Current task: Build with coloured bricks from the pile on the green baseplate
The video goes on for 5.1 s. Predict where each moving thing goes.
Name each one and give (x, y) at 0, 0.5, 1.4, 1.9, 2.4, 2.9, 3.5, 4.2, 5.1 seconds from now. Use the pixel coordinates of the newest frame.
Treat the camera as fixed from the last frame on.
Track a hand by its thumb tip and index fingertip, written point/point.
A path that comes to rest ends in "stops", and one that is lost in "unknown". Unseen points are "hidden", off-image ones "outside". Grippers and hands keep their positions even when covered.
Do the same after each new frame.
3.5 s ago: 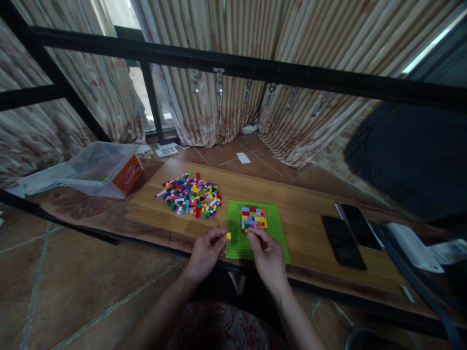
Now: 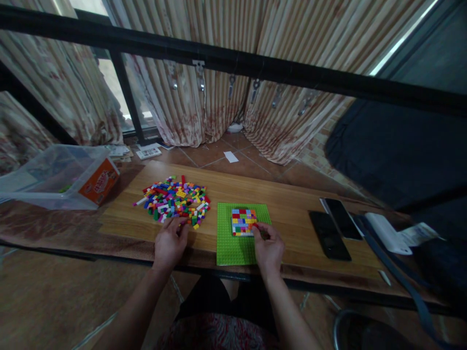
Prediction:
small yellow brick: (196, 227) (196, 227) (196, 227) (196, 227) (196, 227) hidden hidden (219, 232) (246, 225)
left hand: (187, 224)/(188, 220) (187, 224)/(188, 221) (187, 225)/(188, 221) (186, 225)/(188, 222) (187, 225)/(188, 221) (186, 228)/(189, 222) (195, 229)/(197, 226) (218, 235)/(220, 232) (247, 229)/(251, 228)
right hand: (255, 227)/(255, 226) (255, 229)/(255, 229) (256, 227)/(252, 224) (253, 231)/(252, 225) (256, 221)/(259, 216) (254, 222)/(255, 218) (267, 226)/(263, 222) (266, 227)/(262, 222) (263, 227)/(259, 222)

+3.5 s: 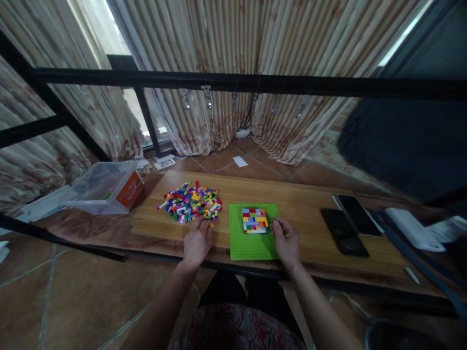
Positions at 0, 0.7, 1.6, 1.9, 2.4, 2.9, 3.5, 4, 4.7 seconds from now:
small yellow brick: hidden (232, 229) (257, 222) (257, 221) hidden hidden hidden hidden hidden
left hand: (210, 227)/(212, 225) (231, 231)/(232, 229) (258, 225)/(262, 225) (257, 222)/(261, 224) (254, 223)/(257, 227) (254, 222)/(257, 225) (191, 235)/(193, 230) (175, 231)/(178, 225) (195, 222)/(194, 223)

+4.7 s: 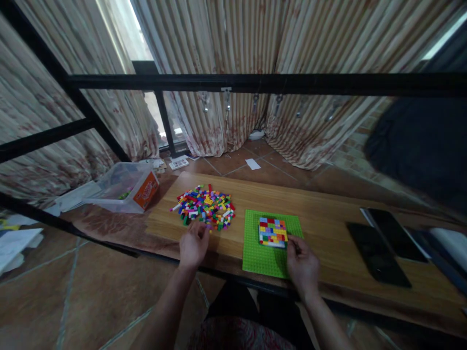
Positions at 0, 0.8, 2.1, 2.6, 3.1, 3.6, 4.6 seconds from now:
long white brick: hidden (226, 226) (220, 222) (227, 223) (273, 251) (277, 242) (280, 241)
small purple brick: hidden (226, 232) (208, 235) (212, 220) (215, 209) hidden hidden
left hand: (208, 227)/(207, 228) (221, 233)/(219, 230) (215, 221)/(218, 223) (217, 221)/(217, 225) (213, 212)/(217, 211) (230, 218)/(233, 212) (272, 236)/(270, 232)
right hand: (291, 242)/(287, 239) (253, 242)/(253, 230) (224, 221)/(226, 222) (230, 223)/(232, 224) (281, 258)/(277, 254) (287, 244)/(284, 240) (288, 237)/(287, 236)

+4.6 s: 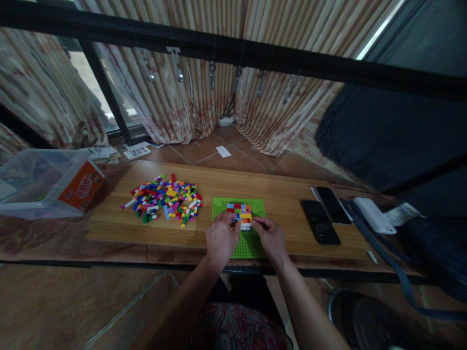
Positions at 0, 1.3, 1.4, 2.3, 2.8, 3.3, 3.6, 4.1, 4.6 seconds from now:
left hand: (238, 222)/(236, 219) (164, 234)/(167, 228) (161, 230)/(165, 223) (175, 218)/(180, 217) (231, 224)/(236, 225) (232, 224)/(238, 223) (233, 224)/(238, 224) (235, 221)/(238, 226) (231, 223)/(234, 220)
right hand: (252, 221)/(251, 220) (270, 224)/(268, 223) stops

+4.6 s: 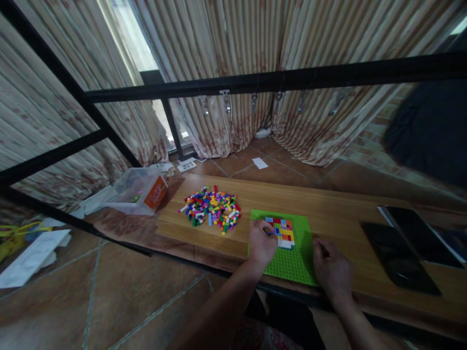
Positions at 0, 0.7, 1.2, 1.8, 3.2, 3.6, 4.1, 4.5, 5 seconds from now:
small yellow brick: (223, 233) hidden hidden (272, 236) hidden hidden hidden hidden hidden
long light blue brick: (210, 220) (210, 220) (210, 220) (210, 220) (210, 220) (210, 220) (209, 220) (208, 220) (282, 242)
left hand: (270, 237)/(274, 233) (222, 238)/(222, 230) (237, 239)/(241, 236) (271, 236)/(276, 237) (271, 232)/(271, 228) (233, 233)/(236, 227) (212, 226)/(210, 222) (204, 225)/(204, 224) (273, 246)/(277, 247)

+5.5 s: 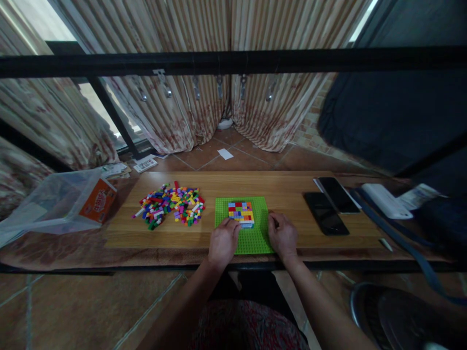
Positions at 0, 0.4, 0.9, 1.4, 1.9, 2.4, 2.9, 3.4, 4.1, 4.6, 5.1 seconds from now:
dark green brick: hidden hidden hidden hidden hidden (150, 228) (150, 228) (150, 228) (146, 227) (202, 223) (234, 221)
left hand: (239, 226)/(240, 229) (239, 224)/(240, 226) (241, 224)/(242, 226) (242, 223)/(242, 226) (239, 221)/(239, 220) (199, 234)/(202, 231) (182, 232)/(183, 225) (188, 228)/(191, 226) (149, 232)/(150, 226) (201, 226)/(202, 221) (230, 224)/(234, 217)
right hand: (270, 217)/(267, 218) (266, 217)/(265, 216) (257, 220)/(255, 220) (254, 219)/(254, 220) (252, 218)/(251, 221) (268, 214)/(265, 218) (260, 220)/(264, 216) (260, 221)/(265, 217) (261, 221)/(265, 217) stops

